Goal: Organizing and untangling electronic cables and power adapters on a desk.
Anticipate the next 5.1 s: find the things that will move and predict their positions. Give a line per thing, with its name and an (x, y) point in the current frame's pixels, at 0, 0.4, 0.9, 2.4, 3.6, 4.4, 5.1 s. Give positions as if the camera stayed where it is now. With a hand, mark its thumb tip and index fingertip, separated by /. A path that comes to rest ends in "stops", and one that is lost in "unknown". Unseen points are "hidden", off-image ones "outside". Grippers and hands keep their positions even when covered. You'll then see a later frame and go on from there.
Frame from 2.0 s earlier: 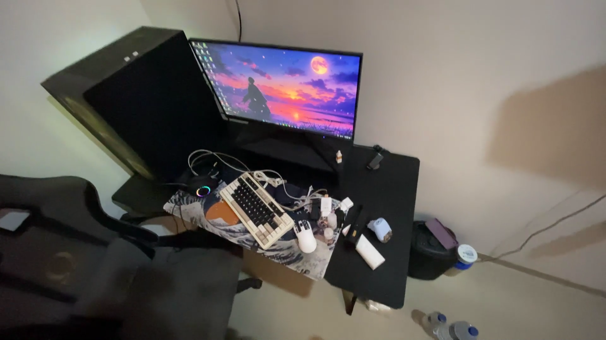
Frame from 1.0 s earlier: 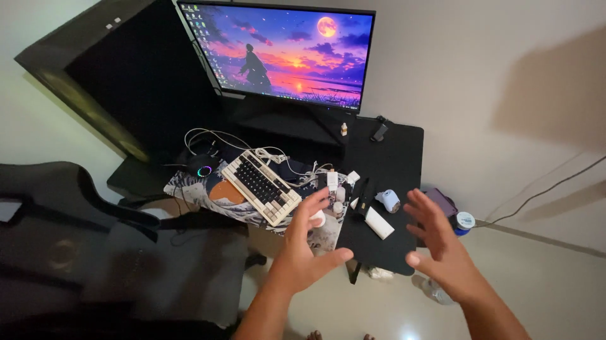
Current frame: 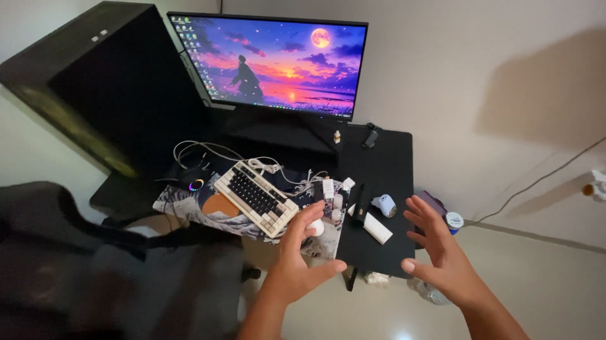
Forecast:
white charger with beige cable: (329, 188) (329, 188) (329, 188) (305, 166) (245, 177) (223, 136) (221, 164)
left hand: (342, 257)/(324, 205) (331, 261)/(322, 215) (328, 221)/(316, 192) (298, 191)/(297, 177) (227, 174)/(234, 160) (208, 139)/(219, 139) (203, 162)/(216, 154)
right hand: (400, 255)/(412, 196) (389, 255)/(409, 211) (365, 214)/(375, 185) (301, 174)/(306, 163) (250, 194)/(252, 174) (219, 202)/(222, 198) (246, 153)/(243, 155)

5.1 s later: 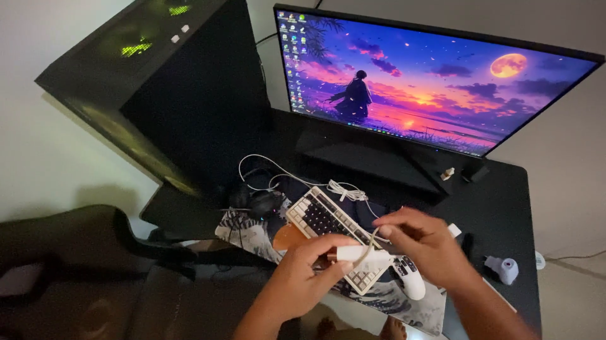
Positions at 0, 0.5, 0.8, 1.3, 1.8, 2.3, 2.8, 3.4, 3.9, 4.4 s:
white charger with beige cable: (362, 256) (350, 246) (364, 273) (353, 247) (381, 277) (367, 261) (385, 279) (379, 275) (392, 274) (380, 228)
left hand: (347, 261)/(358, 243) (340, 251)/(347, 240) (349, 277)/(361, 266) (344, 257)/(349, 241) (366, 282)/(377, 268) (358, 270)/(368, 254) (369, 280)/(379, 262) (373, 280)/(385, 264) (377, 272)/(387, 255) (373, 237)/(375, 220)
right hand: (382, 230)/(372, 226) (370, 284)/(362, 288) (380, 253)/(376, 258) (358, 305)/(350, 308) (387, 256)/(379, 262) (368, 296)/(356, 292) (382, 280)/(377, 284) (386, 281)/(383, 281) (394, 250)/(387, 255) (381, 270)/(370, 266)

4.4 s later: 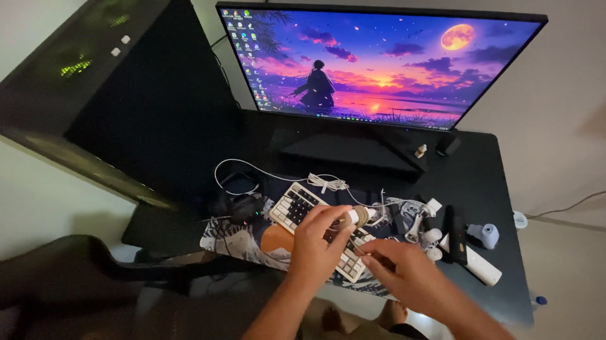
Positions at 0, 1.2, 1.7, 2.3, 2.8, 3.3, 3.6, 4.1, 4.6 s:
white charger with beige cable: (358, 216) (357, 246) (349, 236) (356, 241) (354, 245) (359, 249) (372, 252) (456, 254) (584, 219)
left hand: (351, 227)/(352, 209) (355, 240)/(358, 236) (344, 225)/(351, 222) (360, 239)/(363, 237) (363, 249)/(369, 242) (372, 249)/(366, 256) (387, 256)/(380, 258) (461, 260)/(461, 252) (582, 217)/(573, 210)
right hand: (364, 257)/(354, 255) (365, 250)/(364, 250) (361, 235)/(358, 237) (375, 219)/(373, 216) (370, 233)/(353, 223) (379, 233)/(363, 221) (380, 235)/(374, 233) (467, 221)/(459, 218) (596, 232)/(580, 228)

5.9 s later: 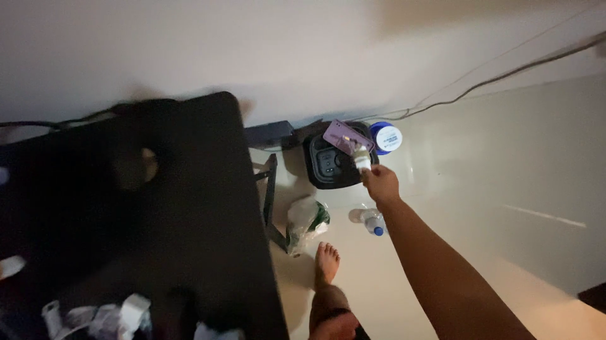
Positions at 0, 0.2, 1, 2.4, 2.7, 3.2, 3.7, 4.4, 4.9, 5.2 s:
white charger with beige cable: (361, 156) (358, 148) (340, 184) hidden hidden hidden hidden hidden hidden hidden
right hand: (363, 170)/(365, 173) (361, 161)/(361, 165) (327, 288)/(325, 273) outside outside outside outside unknown

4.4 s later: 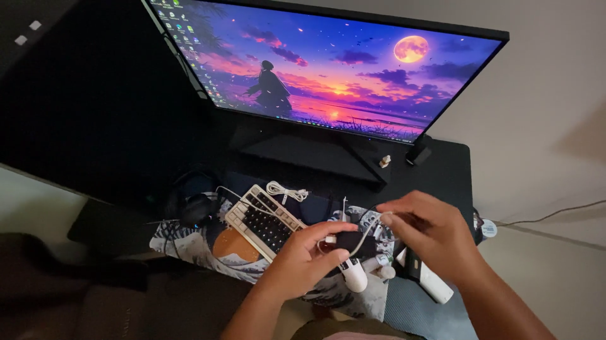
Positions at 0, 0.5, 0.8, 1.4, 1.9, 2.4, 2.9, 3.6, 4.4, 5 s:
black charger with white cable: (355, 244) (354, 225) (343, 227) (363, 230) (368, 247) (380, 230) (387, 248) (365, 223) (388, 253) (372, 233)
left hand: (344, 252)/(357, 229) (346, 238)/(349, 214) (340, 238)/(346, 217) (354, 242)/(359, 215) (356, 253)/(369, 231) (368, 240)/(372, 216) (374, 253)/(384, 229) (361, 234)/(365, 210) (374, 255)/(382, 231) (363, 245)/(368, 219)
right hand: (385, 220)/(378, 211) (355, 258)/(344, 261) (365, 269)/(356, 266) (355, 256)/(348, 278) (384, 236)/(380, 240) (365, 258)/(367, 278) (398, 242)/(394, 244) (367, 283)/(352, 277) (384, 241)/(377, 247) (388, 258)/(383, 257)

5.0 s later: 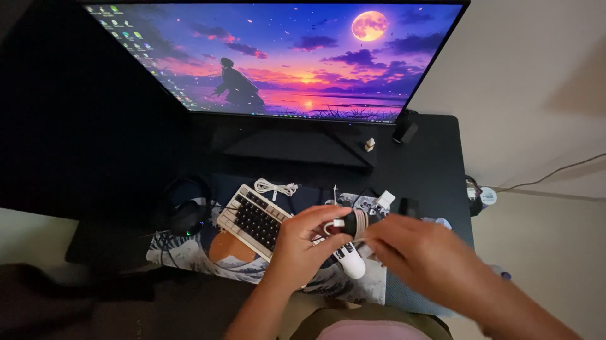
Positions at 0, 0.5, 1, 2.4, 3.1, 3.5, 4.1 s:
black charger with white cable: (354, 224) (361, 241) (367, 227) (346, 219) (350, 234) (351, 233) (357, 236)
left hand: (346, 238)/(349, 211) (346, 250)/(352, 224) (351, 237)/(355, 211) (346, 221)/(347, 204) (351, 231)/(360, 224) (356, 242)/(363, 225) (365, 246)/(370, 229)
right hand: (372, 249)/(368, 247) (363, 227)/(351, 228) (368, 235)/(366, 225) (361, 225)/(358, 226) (376, 224)/(378, 224) (370, 222)/(368, 211) (375, 224)/(364, 213)

